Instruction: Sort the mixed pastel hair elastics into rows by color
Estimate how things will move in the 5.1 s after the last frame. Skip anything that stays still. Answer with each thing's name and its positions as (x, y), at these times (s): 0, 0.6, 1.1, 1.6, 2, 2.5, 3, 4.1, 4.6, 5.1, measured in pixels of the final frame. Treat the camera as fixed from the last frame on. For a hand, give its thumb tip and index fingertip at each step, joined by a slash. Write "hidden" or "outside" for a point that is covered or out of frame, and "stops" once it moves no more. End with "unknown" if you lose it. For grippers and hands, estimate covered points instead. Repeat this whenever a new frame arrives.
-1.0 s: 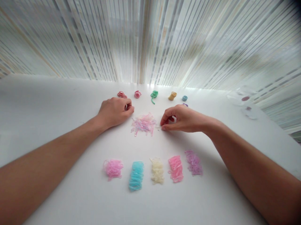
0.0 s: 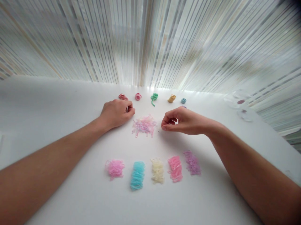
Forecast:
pale yellow hair elastic: (159, 130) (167, 154) (160, 167) (159, 168) (161, 167) hidden hidden hidden hidden hidden
right hand: (164, 130)/(165, 131) (174, 152)/(175, 157) (167, 168)/(167, 174) (168, 168)/(167, 174) (168, 168)/(167, 173) (179, 124)/(181, 128) (163, 101)/(164, 104) (155, 115)/(152, 116) (157, 112)/(156, 114) (161, 112)/(158, 111)

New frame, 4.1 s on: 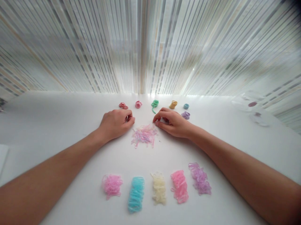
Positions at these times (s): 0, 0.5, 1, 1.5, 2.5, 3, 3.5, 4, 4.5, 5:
light pink hair elastic: (152, 124) (154, 124) (156, 121) (155, 121) (155, 123) (154, 124) (155, 122) (158, 119) (137, 159) (105, 198)
right hand: (157, 123)/(154, 124) (158, 120)/(158, 122) (163, 120)/(160, 119) (162, 121)/(160, 121) (163, 123)/(159, 122) (161, 122)/(160, 123) (161, 121)/(160, 122) (163, 118)/(163, 120) (150, 153)/(151, 158) (129, 182)/(128, 191)

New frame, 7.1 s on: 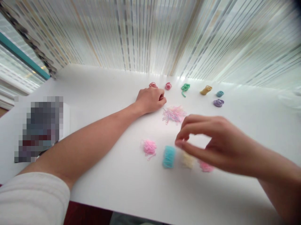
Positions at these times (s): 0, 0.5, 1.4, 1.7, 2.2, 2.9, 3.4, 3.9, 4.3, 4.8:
purple hair elastic: hidden hidden hidden (186, 115) (187, 113) (192, 120) (192, 126) (191, 126) (191, 126) (195, 124)
right hand: (180, 141)/(179, 147) (161, 167)/(156, 168) (205, 107)/(203, 110) (191, 117)/(190, 117) (195, 114)/(191, 116) (198, 118)/(198, 120) (201, 125)/(198, 126) (198, 130)/(196, 128) (196, 129)/(196, 129) (199, 124)/(199, 127)

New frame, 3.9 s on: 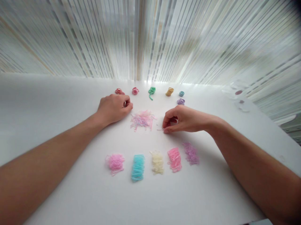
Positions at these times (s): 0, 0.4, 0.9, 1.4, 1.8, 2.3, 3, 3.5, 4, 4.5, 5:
purple hair elastic: (160, 129) (160, 130) (164, 127) (167, 120) (165, 121) (165, 120) (166, 124) (166, 125) (176, 125) (187, 140) (190, 140)
right hand: (166, 132)/(165, 131) (163, 132)/(165, 132) (166, 127)/(168, 129) (172, 119)/(173, 120) (170, 122)/(171, 123) (171, 120)/(171, 121) (171, 124)/(172, 123) (171, 125)/(172, 126) (182, 125)/(183, 127) (196, 142)/(193, 143) (198, 140)/(196, 142)

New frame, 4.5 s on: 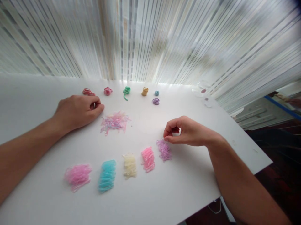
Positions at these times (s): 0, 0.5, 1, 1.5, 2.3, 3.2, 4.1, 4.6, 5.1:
light pink hair elastic: hidden hidden hidden hidden (131, 116) (132, 116) (132, 116) (132, 117) (96, 159)
left hand: (101, 106)/(95, 110) (101, 106)/(95, 108) (102, 106)/(96, 111) (101, 107)/(96, 112) (101, 107)/(96, 112) (101, 107)/(96, 112) (101, 108)/(98, 113) (102, 108)/(100, 113) (103, 109)/(103, 112)
right hand: (168, 140)/(166, 141) (170, 138)/(169, 140) (157, 120)/(157, 122) (131, 117)/(133, 116) (136, 115)/(135, 117) (137, 117)/(136, 116) (136, 117)/(137, 118) (137, 116)/(137, 117) (103, 158)/(102, 163)

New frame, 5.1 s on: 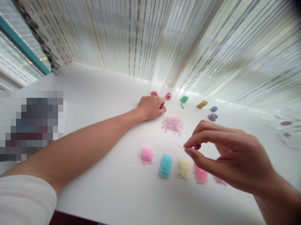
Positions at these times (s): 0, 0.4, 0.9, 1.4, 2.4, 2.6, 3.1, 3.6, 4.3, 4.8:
light pink hair elastic: (180, 146) (147, 167) (146, 164) (147, 163) hidden hidden hidden hidden hidden hidden
right hand: (186, 148)/(187, 152) (157, 167)/(154, 174) (154, 163)/(153, 169) (154, 161)/(152, 166) (221, 114)/(223, 117) (208, 112)/(208, 116) (196, 120)/(194, 121) stops

